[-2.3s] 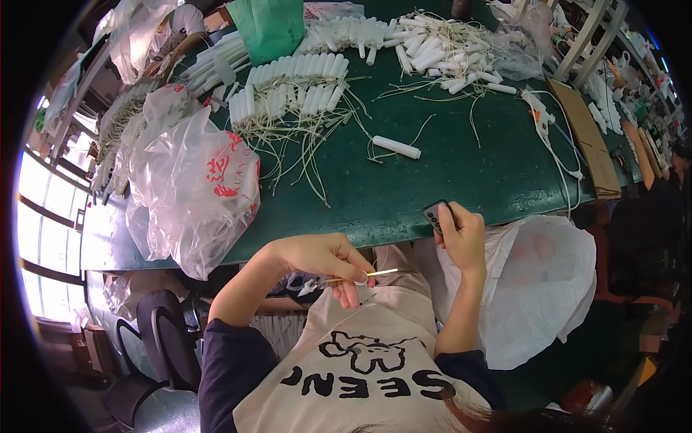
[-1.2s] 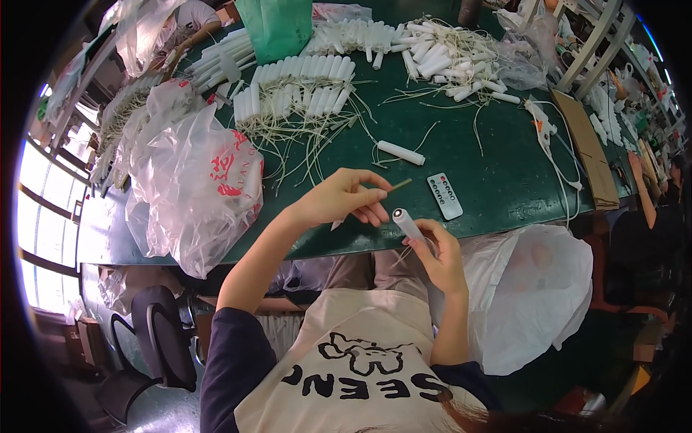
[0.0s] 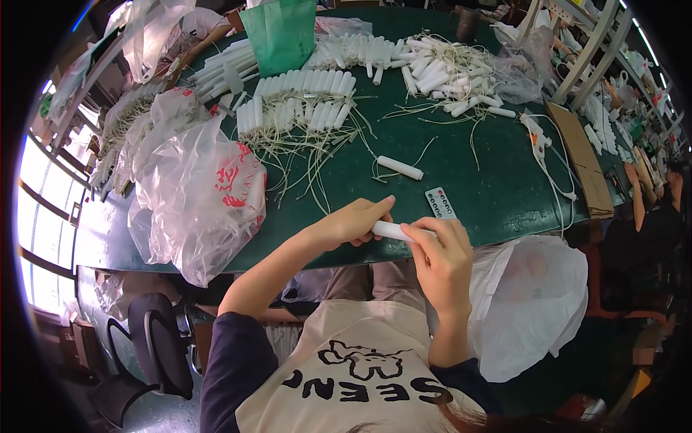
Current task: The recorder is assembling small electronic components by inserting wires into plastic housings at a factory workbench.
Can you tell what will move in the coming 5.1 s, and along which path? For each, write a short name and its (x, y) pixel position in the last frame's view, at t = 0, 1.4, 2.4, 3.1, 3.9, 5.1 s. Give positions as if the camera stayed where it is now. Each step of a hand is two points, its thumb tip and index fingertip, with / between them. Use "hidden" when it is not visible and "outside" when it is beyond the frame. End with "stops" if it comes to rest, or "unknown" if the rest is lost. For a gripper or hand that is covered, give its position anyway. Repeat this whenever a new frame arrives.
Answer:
white plastic candle tube with wires: (393, 231) hidden (243, 112) (243, 120) stops
white plastic candle tube with wires: (400, 168) (400, 168) (400, 168) (398, 165) (437, 340) (403, 264)
left hand: (390, 194)/(387, 232) (271, 101)/(259, 102) (271, 114)/(253, 115) (380, 167)/(380, 158) (407, 340)/(416, 326) (384, 237)/(396, 214)
right hand: (413, 239)/(411, 226) (429, 235)/(430, 234) (439, 213)/(455, 201) (437, 214)/(443, 209) (500, 285)/(484, 263) (388, 275)/(395, 253)

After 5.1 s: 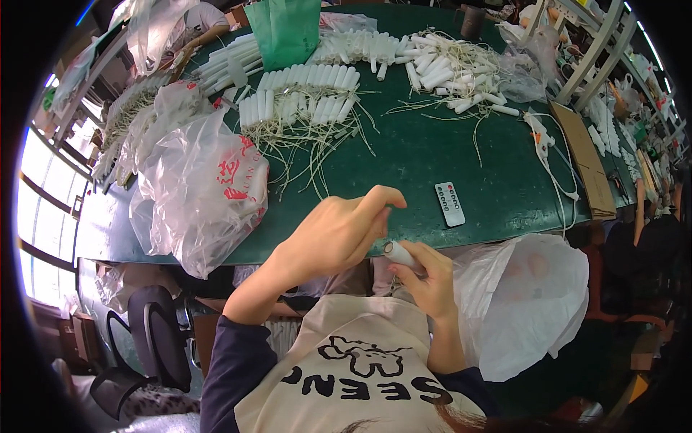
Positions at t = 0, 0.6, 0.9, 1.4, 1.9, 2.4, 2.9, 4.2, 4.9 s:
small remote control: (450, 204) (450, 204) (450, 204) (450, 204) (450, 204) (450, 204) (446, 199) (461, 239) (459, 196)
white plastic candle tube with wires: (402, 257) (411, 253) (410, 252) (418, 248) (423, 244) (417, 250) (404, 267) (384, 258) (384, 252)
brass strip with white LED tip: (354, 217) (354, 217) (354, 217) (333, 204) (388, 193) (408, 244) (390, 262) (371, 254) (369, 246)
left hand: (384, 229)/(396, 206) (396, 207)/(391, 192) (374, 207)/(367, 200) (358, 202)/(359, 198) (380, 198)/(375, 196) (411, 244)/(419, 249) (393, 265)/(403, 266) (374, 257)/(381, 259) (372, 247)/(381, 251)
right hand: (387, 268)/(395, 246) (395, 260)/(401, 243) (394, 258)/(401, 243) (403, 255)/(409, 238) (409, 251)/(415, 238) (404, 263)/(411, 243) (435, 201)/(460, 192) (470, 224)/(456, 245) (463, 190)/(473, 189)

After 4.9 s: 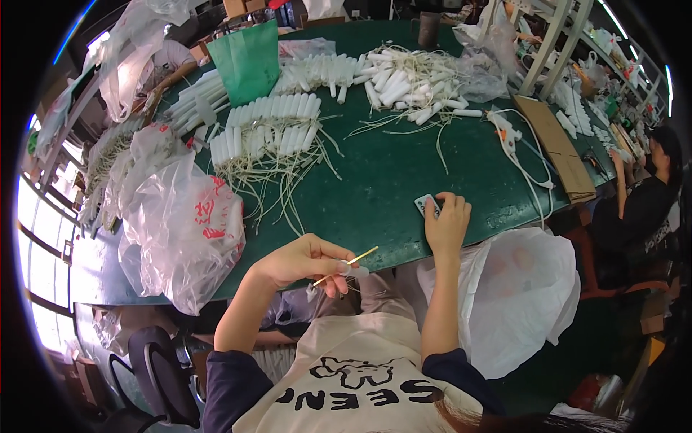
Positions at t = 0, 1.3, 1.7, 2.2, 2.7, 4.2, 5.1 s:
white plastic candle tube with wires: (355, 272) (383, 260) (380, 250) (374, 253) (367, 255) hidden hidden
brass strip with white LED tip: (343, 267) (356, 227) stops
left hand: (345, 268)/(355, 270) (380, 231)/(372, 262) (370, 212)/(374, 249) (365, 222)/(360, 264) (356, 224)/(352, 261) (249, 133)/(231, 134) (374, 106)/(365, 105)
right hand: (431, 200)/(441, 197) (384, 264)/(375, 247) (389, 258)/(378, 240) (381, 257)/(364, 245) (381, 258)/(369, 243) (396, 253)/(395, 248) (427, 225)/(443, 209)

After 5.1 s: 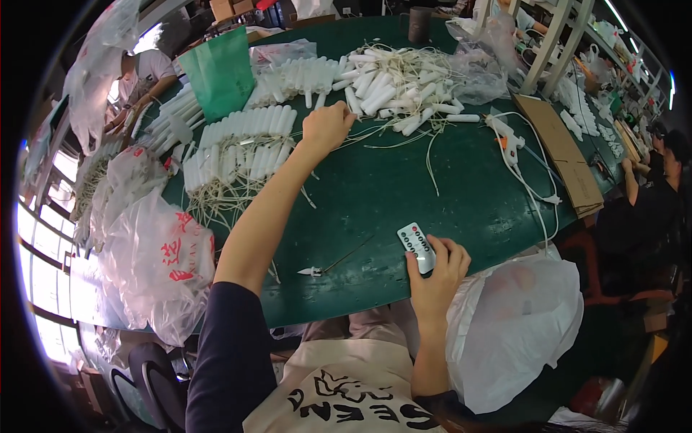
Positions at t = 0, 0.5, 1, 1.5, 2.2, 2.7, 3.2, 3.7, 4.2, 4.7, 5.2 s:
white plastic candle tube with wires: (353, 102) (351, 96) (359, 143) (302, 188) (337, 207) (321, 183) (335, 194) (232, 99) (295, 339) (333, 364) (331, 325)
white plastic candle tube with wires: hidden hidden (373, 133) (334, 211) (365, 205) (380, 220) (397, 220) (381, 228) (372, 248) stops
white plastic candle tube with wires: (417, 121) (417, 121) (417, 121) (425, 142) stops
yellow battery: hidden hidden (325, 138) (274, 187) (283, 210) (277, 194) (277, 190) (263, 249) (250, 334) (298, 313) (301, 319)
left hand: (355, 115)/(345, 114) (375, 118)/(361, 115) (343, 148)/(325, 150) (292, 190)/(279, 186) (313, 205)/(315, 214) (304, 191)/(303, 190) (305, 185)/(309, 201) (205, 132)/(230, 134) (283, 332)/(282, 312) (282, 298)/(304, 271) (288, 294)/(299, 276)
right hand: (415, 256)/(433, 238) (420, 253)/(436, 241) (423, 251)/(435, 244) (424, 249)/(435, 241) (346, 229)/(383, 206) (376, 223)/(386, 210) (395, 223)/(408, 209) (380, 232)/(389, 217) (362, 316)/(367, 296) (342, 372)/(338, 348) (333, 334)/(336, 312)

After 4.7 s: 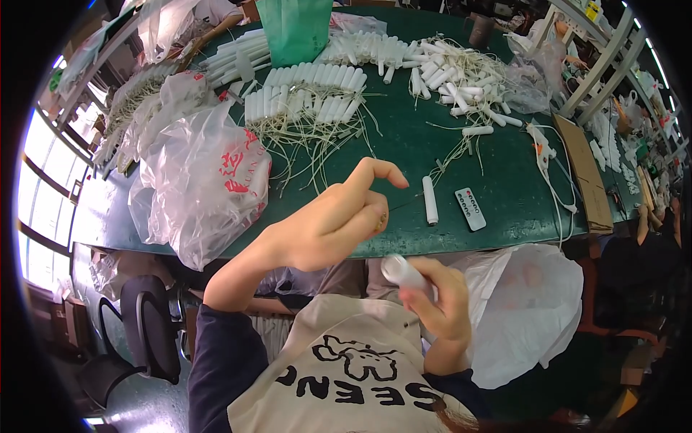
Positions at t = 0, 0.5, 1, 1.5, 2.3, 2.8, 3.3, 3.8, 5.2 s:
white plastic candle tube with wires: (405, 276) (400, 245) (395, 251) (405, 234) (397, 236) (406, 237) (431, 225) (439, 216) (397, 251)
brass strip with white LED tip: (377, 212) (377, 212) (377, 212) (377, 212) (377, 212) (377, 212) (377, 212) (386, 206) (401, 249)
left hand: (377, 202)/(394, 188) (380, 201)/(394, 188) (387, 219)/(401, 195) (384, 182)/(389, 156) (380, 204)/(417, 192) (410, 229)/(420, 185) (398, 220)/(394, 199) (377, 208)/(376, 202) (394, 250)/(408, 257)
right hand: (399, 296)/(400, 270) (391, 261)/(397, 242) (388, 260)/(394, 241) (397, 245)/(400, 229) (389, 248)/(394, 232) (391, 247)/(393, 232) (423, 235)/(419, 225) (435, 226)/(429, 217) (399, 259)/(400, 245)

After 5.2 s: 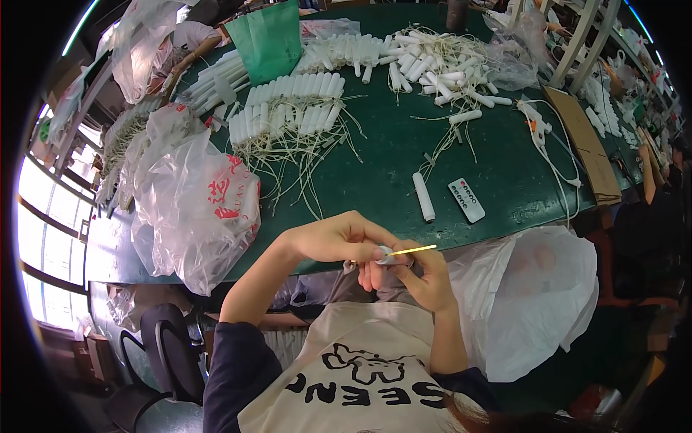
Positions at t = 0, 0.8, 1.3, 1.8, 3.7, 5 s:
small remote control: (466, 200) (466, 202) (449, 258) (445, 265) (445, 259) (456, 191)
white plastic candle tube with wires: (389, 257) (362, 272) (361, 280) (363, 281) (366, 287) (360, 266)
brass strip with white LED tip: (391, 254) (360, 268) (360, 279) (364, 281) (372, 286) (356, 263)
left hand: (384, 257)/(401, 261) (352, 275)/(366, 277) (350, 281)/(368, 284) (351, 283)/(371, 285) (358, 288)/(375, 289) (345, 269)/(361, 270)
right hand: (394, 264)/(393, 249) (463, 199)/(472, 196) (459, 239)/(441, 240) (453, 246)/(438, 256) (451, 244)/(437, 246) (452, 183)/(462, 178)

